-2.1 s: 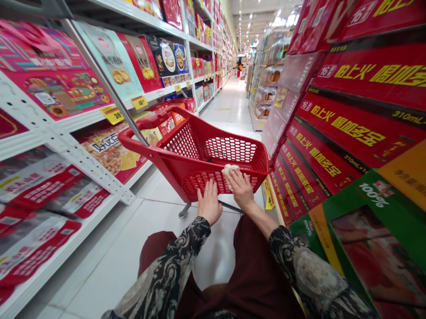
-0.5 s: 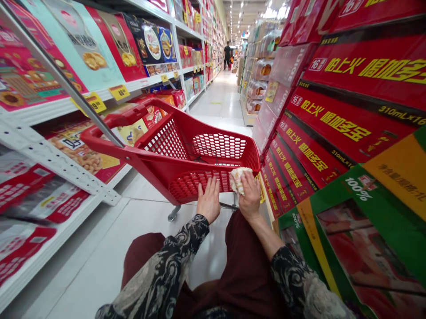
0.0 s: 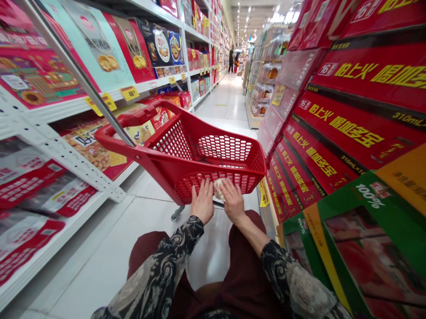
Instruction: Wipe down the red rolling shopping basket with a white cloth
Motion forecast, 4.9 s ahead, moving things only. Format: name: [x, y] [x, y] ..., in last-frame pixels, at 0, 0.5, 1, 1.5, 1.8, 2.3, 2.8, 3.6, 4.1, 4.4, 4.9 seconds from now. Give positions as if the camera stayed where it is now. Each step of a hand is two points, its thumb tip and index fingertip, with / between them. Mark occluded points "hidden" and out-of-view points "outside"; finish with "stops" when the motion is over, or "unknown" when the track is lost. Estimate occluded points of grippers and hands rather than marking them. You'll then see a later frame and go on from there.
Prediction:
white cloth: [220, 187] [212, 182] [210, 195] [213, 185] [213, 195] [208, 178] [199, 175] [187, 179] [177, 173] [154, 163] [165, 184]
left hand: [210, 200]/[212, 181] [206, 203]/[206, 182] [211, 194]/[213, 190] unknown
right hand: [225, 193]/[218, 183] [214, 194]/[207, 185] [211, 201]/[205, 188] [208, 210]/[202, 192] [215, 193]/[208, 183] [207, 193]/[199, 188] [199, 189]/[190, 184] [187, 193]/[178, 189] [179, 188]/[169, 184] [156, 180]/[142, 175] [165, 194]/[155, 190]

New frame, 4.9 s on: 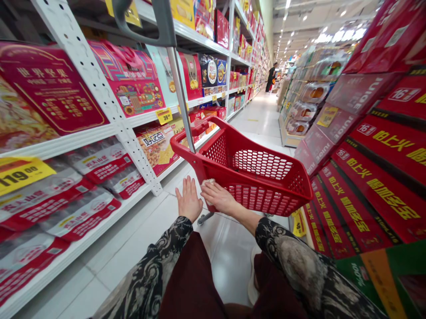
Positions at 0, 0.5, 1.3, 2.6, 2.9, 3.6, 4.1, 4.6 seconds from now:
red rolling shopping basket: [238, 171] [238, 171] [238, 171] [244, 170] [250, 168] [260, 164] [268, 158] [277, 158]
white cloth: [209, 189] [230, 173] [257, 194] [301, 186] [300, 181] [271, 171] [250, 163] [276, 93]
left hand: [199, 198]/[194, 178] [218, 200]/[219, 181] [241, 211]/[244, 191] [241, 184]/[242, 168] [254, 189]/[257, 171] [215, 162]/[216, 151] [232, 162]/[234, 152] [239, 163]/[239, 149]
right hand: [208, 198]/[201, 192] [228, 188]/[221, 180] [257, 207]/[249, 199] [303, 197]/[299, 182] [298, 186]/[297, 173] [272, 175]/[269, 163] [252, 166]/[249, 149] [270, 119]/[258, 103]

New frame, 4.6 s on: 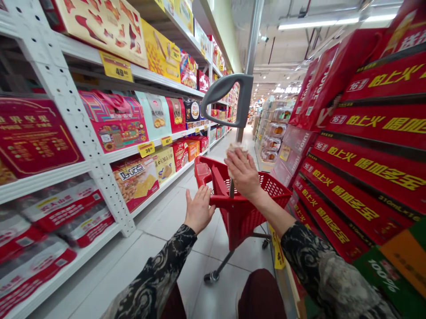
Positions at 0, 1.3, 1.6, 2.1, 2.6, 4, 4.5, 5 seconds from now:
red rolling shopping basket: [245, 197] [236, 193] [230, 191] [224, 185] [225, 184] [233, 187] stops
white cloth: [235, 154] [217, 202] [224, 202] [227, 207] [231, 199] [235, 191] [239, 191] [229, 186]
left hand: [214, 203]/[214, 189] [206, 203]/[205, 195] [216, 209]/[213, 194] [215, 205]/[212, 186] [219, 204]/[219, 185] [219, 206]/[221, 188] [234, 206]/[240, 186] [233, 193]/[232, 182]
right hand: [233, 171]/[223, 160] [217, 213]/[212, 197] [222, 205]/[219, 192] [228, 210]/[223, 195] [229, 209]/[225, 193] [234, 197]/[232, 182] [239, 200]/[241, 180] [252, 202]/[250, 188]

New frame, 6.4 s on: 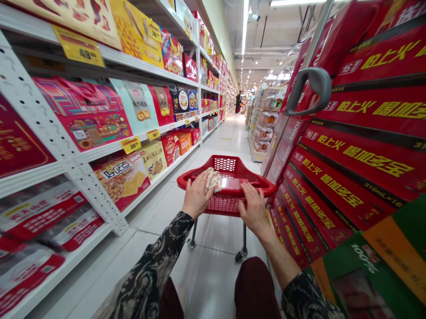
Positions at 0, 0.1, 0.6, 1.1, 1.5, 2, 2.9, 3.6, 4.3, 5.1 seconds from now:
white cloth: [212, 180] [213, 181] [213, 179] [225, 187] [253, 186] [238, 186] [275, 185] [254, 187] [245, 185] [243, 179]
left hand: [213, 187]/[211, 175] [213, 186]/[213, 175] [214, 186]/[216, 176] [218, 198]/[216, 177] [218, 199]/[216, 180] [217, 200]/[216, 180] [215, 202]/[215, 182] [211, 197]/[208, 180] [210, 196]/[205, 185] [213, 198]/[211, 186]
right hand: [242, 200]/[240, 184] [242, 200]/[240, 184] [247, 201]/[249, 182] [218, 195]/[220, 181] [252, 196]/[248, 186] [239, 199]/[234, 185] [273, 193]/[271, 179] [257, 199]/[251, 185] [247, 195]/[242, 181] [244, 187]/[238, 177]

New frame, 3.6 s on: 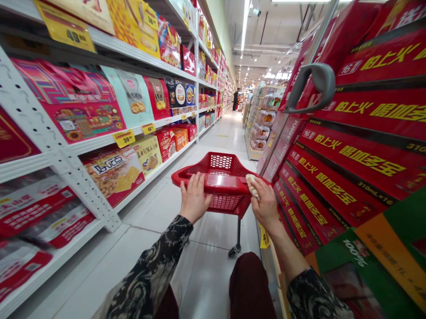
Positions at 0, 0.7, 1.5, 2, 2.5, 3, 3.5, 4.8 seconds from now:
red rolling shopping basket: [222, 182] [222, 182] [219, 178] [217, 178] [216, 179] [216, 181] [214, 184] [204, 191]
white cloth: [252, 184] [243, 182] [241, 176] [236, 178] [240, 185] [246, 191] [258, 191] [233, 190]
left hand: [209, 193]/[205, 176] [207, 192]/[203, 181] [211, 194]/[209, 182] [221, 199]/[216, 185] [231, 203]/[227, 188] [243, 202]/[236, 190] [244, 202]/[234, 191] [226, 198]/[228, 181]
right hand: [254, 196]/[249, 182] [245, 192]/[241, 178] [242, 184]/[237, 174] [239, 187]/[233, 178] [244, 191]/[238, 182] [251, 197]/[245, 187] [263, 197]/[257, 187] [236, 202]/[231, 186]

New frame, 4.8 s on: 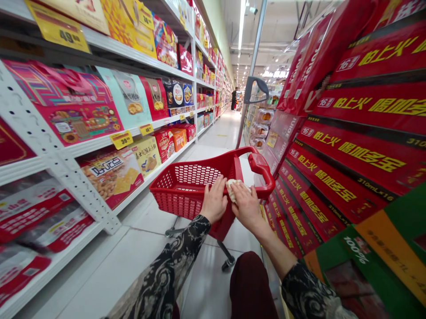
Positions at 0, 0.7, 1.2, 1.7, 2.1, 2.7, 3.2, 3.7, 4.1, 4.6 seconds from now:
red rolling shopping basket: [203, 191] [203, 190] [209, 192] [213, 193] [216, 193] [216, 193] [213, 191] [210, 191] [208, 189] [206, 188]
white cloth: [233, 189] [240, 192] [228, 198] [217, 198] [198, 198] [198, 198] [178, 195] [193, 195] [197, 194] [223, 192]
left hand: [226, 197]/[228, 180] [238, 195]/[237, 184] [225, 201]/[226, 189] [214, 201]/[216, 190] [193, 198]/[196, 191] [194, 198]/[197, 190] [174, 195]/[177, 188] [190, 194]/[194, 190] [192, 195]/[197, 187] [218, 194]/[222, 185]
right hand: [236, 202]/[231, 185] [248, 196]/[242, 184] [238, 199]/[234, 191] [229, 204]/[224, 197] [232, 203]/[227, 195] [217, 199]/[218, 197] [238, 184]/[236, 180] [239, 193]/[233, 199] [239, 194]/[240, 200] [245, 192]/[249, 201]

